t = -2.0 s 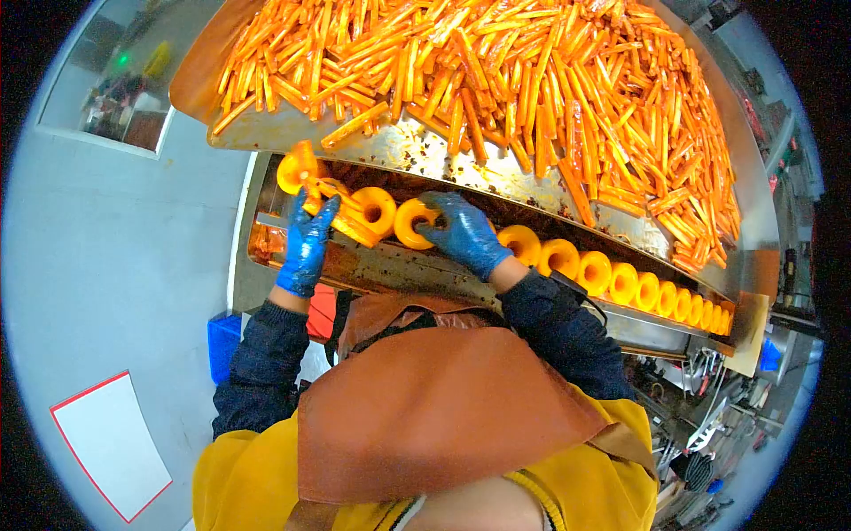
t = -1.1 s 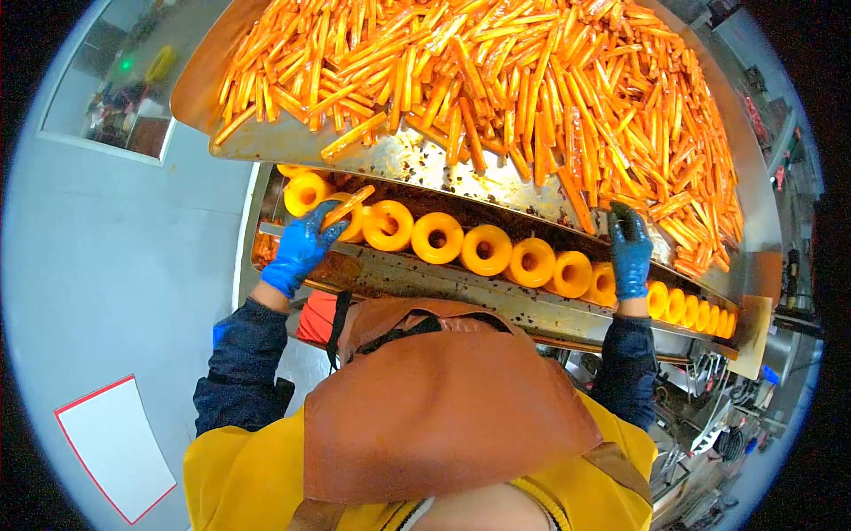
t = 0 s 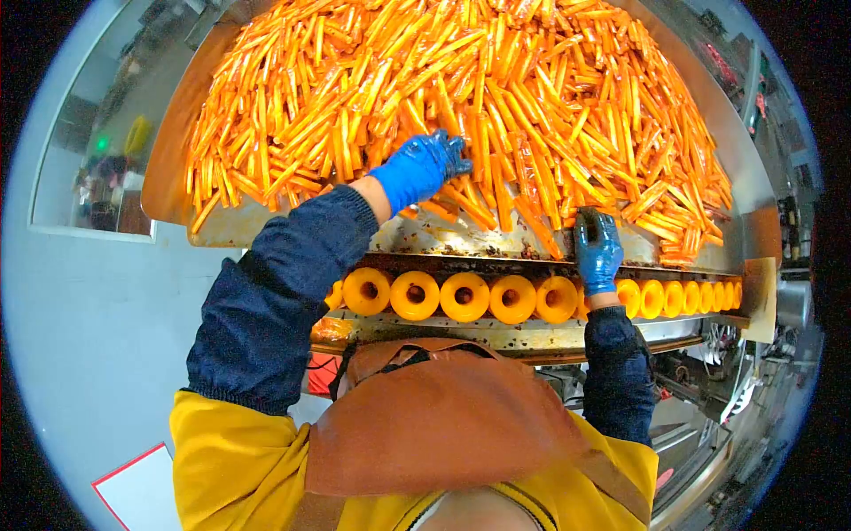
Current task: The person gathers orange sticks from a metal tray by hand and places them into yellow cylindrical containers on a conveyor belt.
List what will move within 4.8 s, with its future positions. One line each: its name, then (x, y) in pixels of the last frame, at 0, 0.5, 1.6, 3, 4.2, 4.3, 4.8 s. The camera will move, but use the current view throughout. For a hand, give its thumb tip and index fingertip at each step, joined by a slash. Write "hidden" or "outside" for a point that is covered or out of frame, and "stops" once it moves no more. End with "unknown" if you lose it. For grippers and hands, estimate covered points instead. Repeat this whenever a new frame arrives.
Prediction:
bunch of orange sticks: (449, 143) (349, 167) (346, 271) hidden hidden hidden hidden
bunch of orange sticks: hidden hidden hidden (375, 185) (369, 256) (339, 259) (399, 283)
left hand: (441, 166)/(467, 161) (347, 149)/(346, 138) (353, 283)/(341, 267) (376, 212)/(383, 180) (384, 283)/(382, 268) (363, 270)/(360, 255) (402, 298)/(418, 287)

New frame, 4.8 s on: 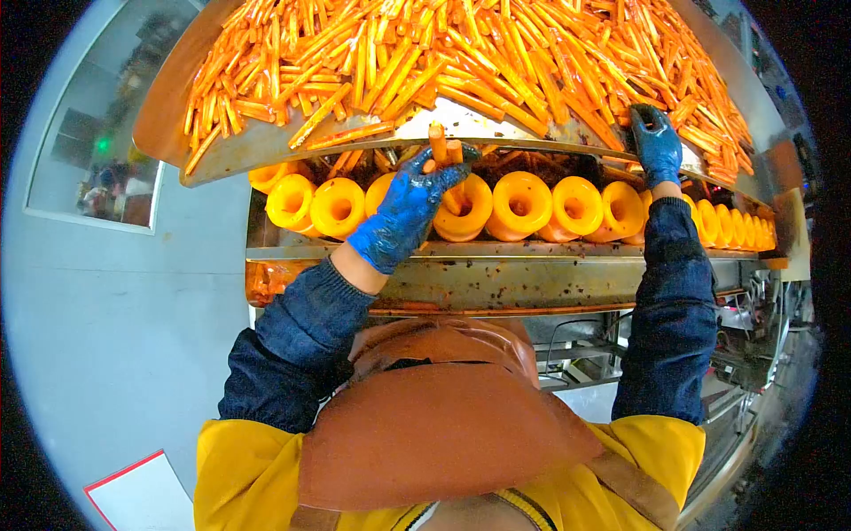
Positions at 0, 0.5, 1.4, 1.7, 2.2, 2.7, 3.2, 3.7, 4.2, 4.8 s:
bunch of orange sticks: (445, 162) (476, 170) (523, 166) (456, 141) hidden hidden hidden hidden hidden hidden
bunch of orange sticks: hidden hidden hidden hidden (403, 69) (370, 51) (359, 156) (363, 172) (332, 166) (302, 182)
bunch of orange sticks: hidden hidden hidden hidden (527, 85) (561, 75) (593, 168) (511, 197) (498, 180) hidden
left hand: (449, 186)/(473, 163) (477, 190)/(501, 165) (513, 178)/(513, 161) (486, 161)/(478, 146) (424, 89)/(411, 50) (384, 54)/(367, 34) (368, 156)/(373, 127) (395, 196)/(397, 163) (364, 166)/(357, 139) (324, 183)/(327, 160)

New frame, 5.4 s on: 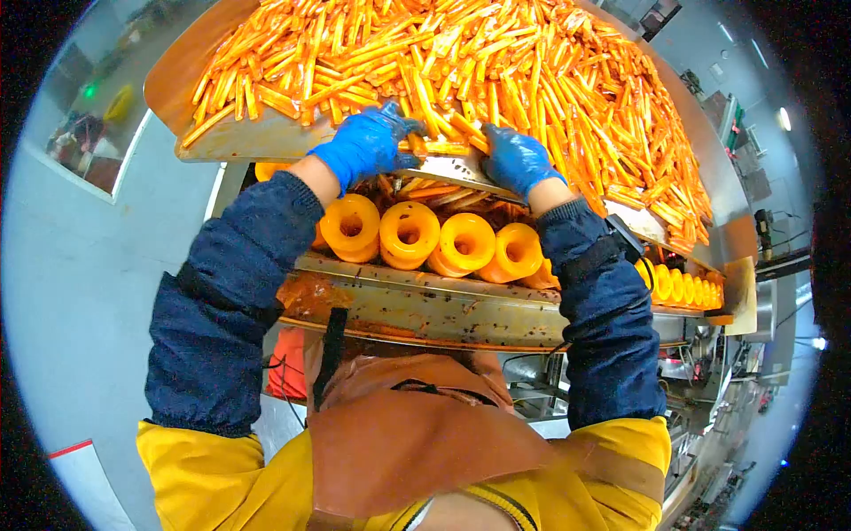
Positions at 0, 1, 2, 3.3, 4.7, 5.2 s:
bunch of orange sticks: (476, 135) (483, 186) (395, 187) hidden hidden hidden
bunch of orange sticks: (423, 145) (423, 145) (423, 145) (416, 141) (475, 231) (397, 176)
left hand: (415, 164)/(420, 129) (395, 149)/(394, 123) (394, 151)/(394, 125) (409, 154)/(422, 125) (431, 237)/(442, 212) (376, 153)/(372, 142)
right hand: (486, 154)/(487, 133) (466, 197)/(461, 190) (373, 198)/(370, 184) (510, 153)/(518, 150) (520, 150)/(523, 156) (521, 150)/(522, 157)

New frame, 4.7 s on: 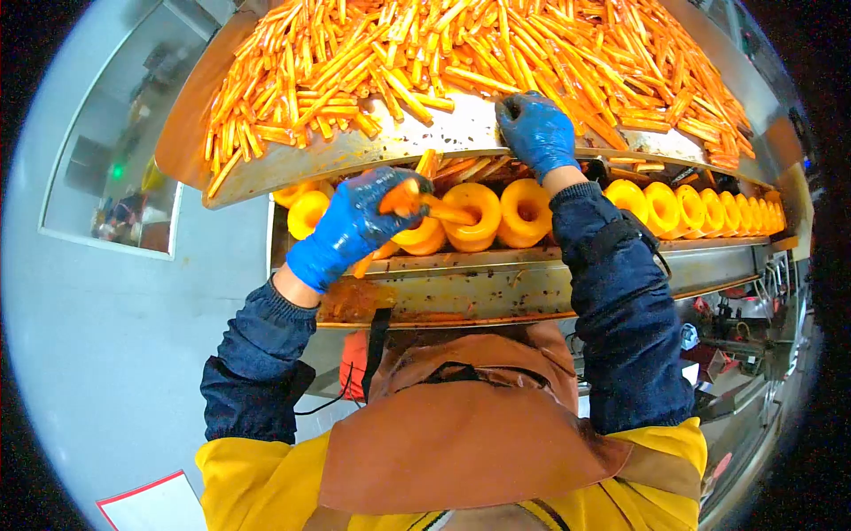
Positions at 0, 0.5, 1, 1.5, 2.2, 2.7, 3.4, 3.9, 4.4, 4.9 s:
bunch of orange sticks: (412, 202) (320, 179) (357, 224) hidden hidden hidden hidden hidden hidden hidden
bunch of orange sticks: hidden hidden hidden hidden (596, 72) (612, 64) (629, 87) (530, 185) (504, 173) hidden
left hand: (417, 218)/(422, 191) (349, 155)/(344, 146) (355, 201)/(348, 179) (377, 89)/(365, 43) (367, 134)/(357, 93) (373, 135)/(357, 107) stops
right hand: (500, 103)/(510, 109) (502, 103)/(511, 110) (500, 101)/(511, 111) (499, 101)/(508, 108) (577, 71)/(592, 67) (598, 60)/(595, 51) (616, 79)/(624, 79) (514, 174)/(517, 170) (478, 160)/(474, 151) (455, 156)/(465, 138)

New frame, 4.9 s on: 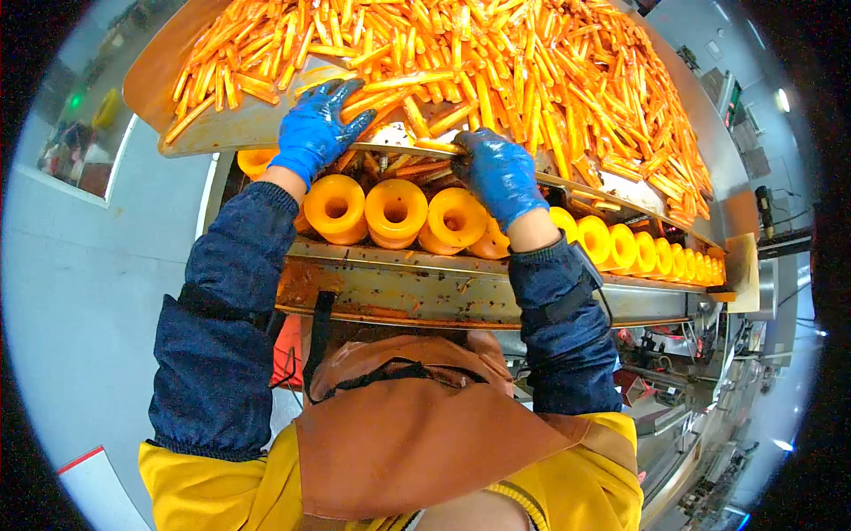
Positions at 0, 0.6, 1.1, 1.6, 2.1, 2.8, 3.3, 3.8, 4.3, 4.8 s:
bunch of orange sticks: hidden (568, 133) (607, 133) (448, 214) (403, 236) (396, 177) hidden hidden hidden hidden
bunch of orange sticks: hidden hidden hidden hidden hidden hidden hidden hidden (565, 150) (607, 134)
right hand: (451, 159)/(464, 143) (548, 139)/(567, 131) (595, 135)/(596, 140) (469, 218)/(459, 195) (416, 219)/(412, 213) (370, 155)/(362, 139) (497, 113)/(501, 97) (484, 78)/(501, 46) (562, 155)/(576, 132) (608, 115)/(608, 107)

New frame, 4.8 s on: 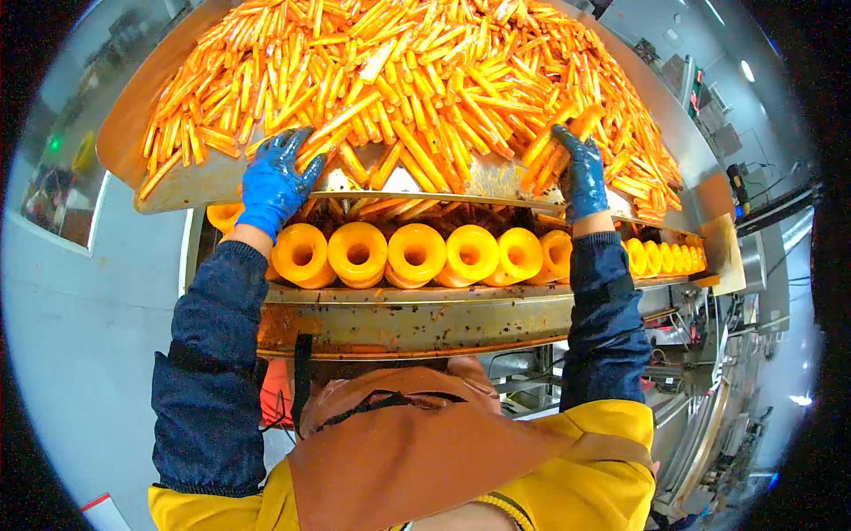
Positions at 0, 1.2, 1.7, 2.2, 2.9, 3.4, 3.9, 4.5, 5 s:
bunch of orange sticks: (558, 149) (477, 233) (465, 239) (486, 239) (518, 247) (480, 234) (425, 231) hidden hidden
bunch of orange sticks: hidden hidden hidden hidden hidden hidden hidden (494, 128) (515, 154)
right hand: (558, 129)/(558, 121) (452, 217)/(459, 200) (456, 237)/(453, 207) (480, 232)/(480, 222) (521, 235)/(531, 216) (467, 216)/(466, 202) (405, 217)/(410, 198) (485, 118)/(498, 97) (515, 172)/(516, 140)

